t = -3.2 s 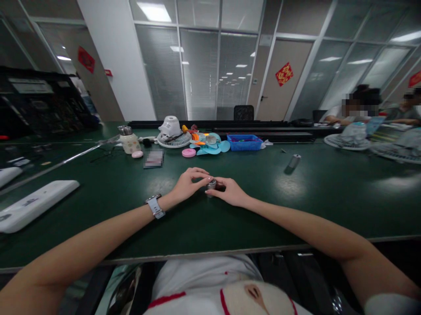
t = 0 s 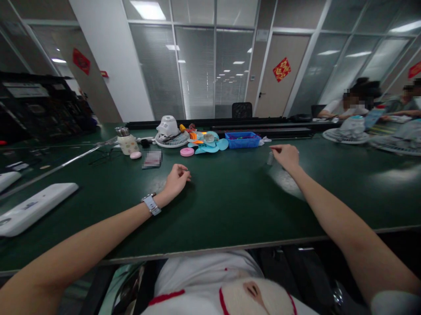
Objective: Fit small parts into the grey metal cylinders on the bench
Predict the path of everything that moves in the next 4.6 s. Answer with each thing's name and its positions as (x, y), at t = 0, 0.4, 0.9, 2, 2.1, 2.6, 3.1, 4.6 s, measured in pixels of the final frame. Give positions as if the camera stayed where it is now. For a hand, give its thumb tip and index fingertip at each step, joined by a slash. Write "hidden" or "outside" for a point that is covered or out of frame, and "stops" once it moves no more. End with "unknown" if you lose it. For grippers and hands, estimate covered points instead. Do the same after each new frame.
grey metal cylinder: (270, 158) (270, 158) (271, 160) (211, 184) (211, 184) (229, 165) (269, 158) (268, 158)
tiny metal part: (271, 149) (272, 150) hidden (211, 176) (211, 174) (203, 184) (203, 184) (268, 150)
left hand: (189, 172)/(186, 169) (190, 172)/(186, 170) (190, 173)/(186, 170) (209, 176)/(210, 177) (210, 175)/(210, 175) (203, 184)/(205, 184) (194, 174)/(196, 173) (194, 174)/(194, 173)
right hand: (274, 150)/(272, 147) (275, 150)/(273, 149) (270, 153)/(273, 150) (207, 188)/(207, 181) (207, 188)/(207, 180) (227, 167)/(227, 161) (266, 156)/(271, 157) (269, 150)/(268, 148)

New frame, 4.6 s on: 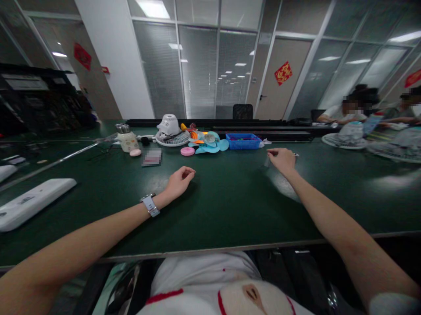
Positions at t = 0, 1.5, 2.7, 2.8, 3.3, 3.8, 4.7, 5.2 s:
grey metal cylinder: (268, 160) (210, 183) (269, 159) stops
tiny metal part: (268, 152) (210, 176) (202, 180) (201, 183) (201, 183) (228, 164) (270, 152) (248, 161)
left hand: (194, 173)/(194, 173) (207, 178)/(210, 173) (203, 179)/(202, 177) (198, 172)/(196, 176) (190, 172)/(188, 176) (190, 174)/(188, 176) (185, 178)/(189, 182) (186, 179)/(189, 182)
right hand: (270, 153)/(268, 150) (207, 189)/(207, 164) (265, 157)/(274, 149) (266, 159)/(275, 151) (207, 187)/(197, 179) (231, 167)/(226, 165) (272, 154)/(272, 152) (265, 160)/(272, 159)

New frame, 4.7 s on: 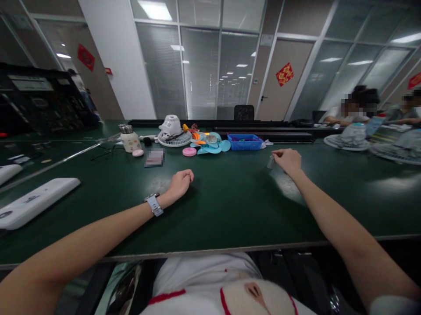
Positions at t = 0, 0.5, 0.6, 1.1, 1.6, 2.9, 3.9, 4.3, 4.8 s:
grey metal cylinder: (271, 162) (271, 162) (265, 161) (212, 186) (211, 186) (269, 161) stops
tiny metal part: (272, 153) (250, 162) (244, 164) (212, 177) (211, 173) (202, 185) (269, 152) hidden hidden
left hand: (188, 179)/(191, 182) (188, 179)/(191, 183) (188, 179)/(192, 183) (209, 178)/(211, 177) (209, 172)/(210, 173) (193, 170)/(194, 172) stops
right hand: (274, 155)/(274, 153) (267, 161)/(274, 161) (260, 160)/(266, 159) (207, 192)/(207, 184) (207, 192)/(208, 186) (226, 175)/(221, 164) (274, 154)/(269, 151) (274, 152)/(269, 149) (267, 157)/(270, 152)

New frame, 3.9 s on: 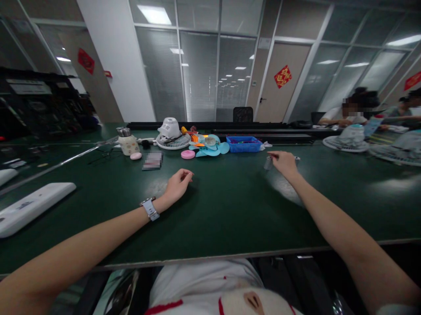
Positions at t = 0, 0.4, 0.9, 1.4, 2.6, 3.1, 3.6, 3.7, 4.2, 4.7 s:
grey metal cylinder: (268, 163) (268, 163) (268, 163) (266, 163) (210, 189) (227, 171) (268, 163) stops
tiny metal part: (268, 154) hidden hidden hidden (205, 171) (203, 188) (203, 188) (203, 188) (201, 188) (261, 152)
left hand: (192, 173)/(192, 176) (192, 173)/(192, 176) (193, 174)/(192, 176) (193, 174)/(193, 176) (205, 173)/(205, 173) (201, 180)/(201, 179) (196, 175)/(197, 176) (194, 175)/(196, 175) (189, 175)/(194, 175) (189, 176)/(194, 176)
right hand: (274, 156)/(268, 153) (273, 154)/(268, 151) (266, 159)/(269, 154) (262, 160)/(264, 157) (207, 195)/(213, 187) (226, 173)/(234, 170) (265, 161)/(275, 159) (262, 160)/(275, 153) (206, 196)/(197, 192) (262, 156)/(259, 153)

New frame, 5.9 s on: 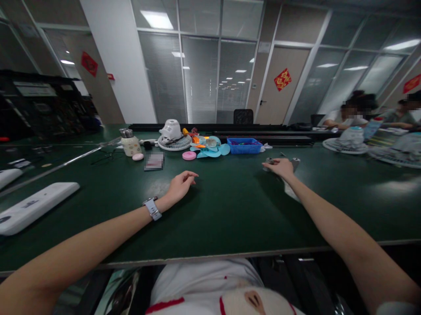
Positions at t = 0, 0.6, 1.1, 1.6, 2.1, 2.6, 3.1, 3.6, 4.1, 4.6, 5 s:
grey metal cylinder: (268, 164) (212, 190) (215, 188) (268, 164) (270, 165) (270, 165) (270, 165) (270, 165) (269, 165) (216, 182) (211, 190)
tiny metal part: hidden (213, 182) (204, 181) (204, 187) (204, 187) (213, 185) (271, 155) (269, 155) (253, 162) (233, 172) (212, 182)
left hand: (194, 176)/(197, 176) (211, 184)/(214, 182) (205, 182)/(206, 182) (196, 178)/(201, 176) (190, 180)/(190, 187) (190, 180)/(191, 189) (191, 180)/(190, 189) (191, 180)/(191, 189) (191, 180)/(190, 189) (207, 180)/(210, 173) (211, 181)/(212, 182)
right hand: (262, 163)/(269, 162) (207, 196)/(206, 191) (211, 191)/(211, 182) (264, 163)/(270, 162) (221, 183)/(216, 170) (220, 186)/(212, 186) (276, 157)/(270, 153) (273, 157)/(268, 154) (266, 163)/(271, 160) (213, 185)/(213, 177) (206, 195)/(207, 190)

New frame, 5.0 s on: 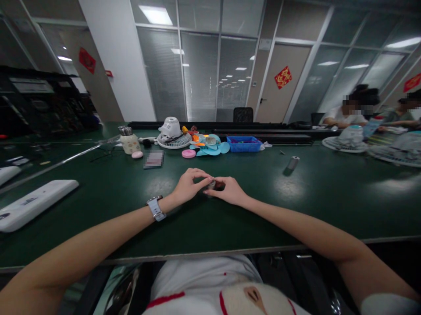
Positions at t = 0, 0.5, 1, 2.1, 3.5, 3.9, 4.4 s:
grey metal cylinder: (210, 187) (230, 169) (269, 163) (271, 163) (266, 162) (213, 183) (211, 185)
tiny metal part: (212, 179) (204, 184) (201, 184) (220, 173) hidden hidden (211, 173)
left hand: (211, 179)/(211, 179) (203, 184)/(202, 185) (197, 174)/(198, 174) (195, 174)/(195, 175) (198, 175)/(196, 173) (206, 179)/(209, 172) (208, 173)/(209, 173)
right hand: (206, 193)/(207, 188) (226, 172)/(227, 167) (265, 162)/(274, 158) (225, 175)/(221, 173) (260, 161)/(265, 162) (208, 188)/(208, 181) (206, 192)/(206, 184)

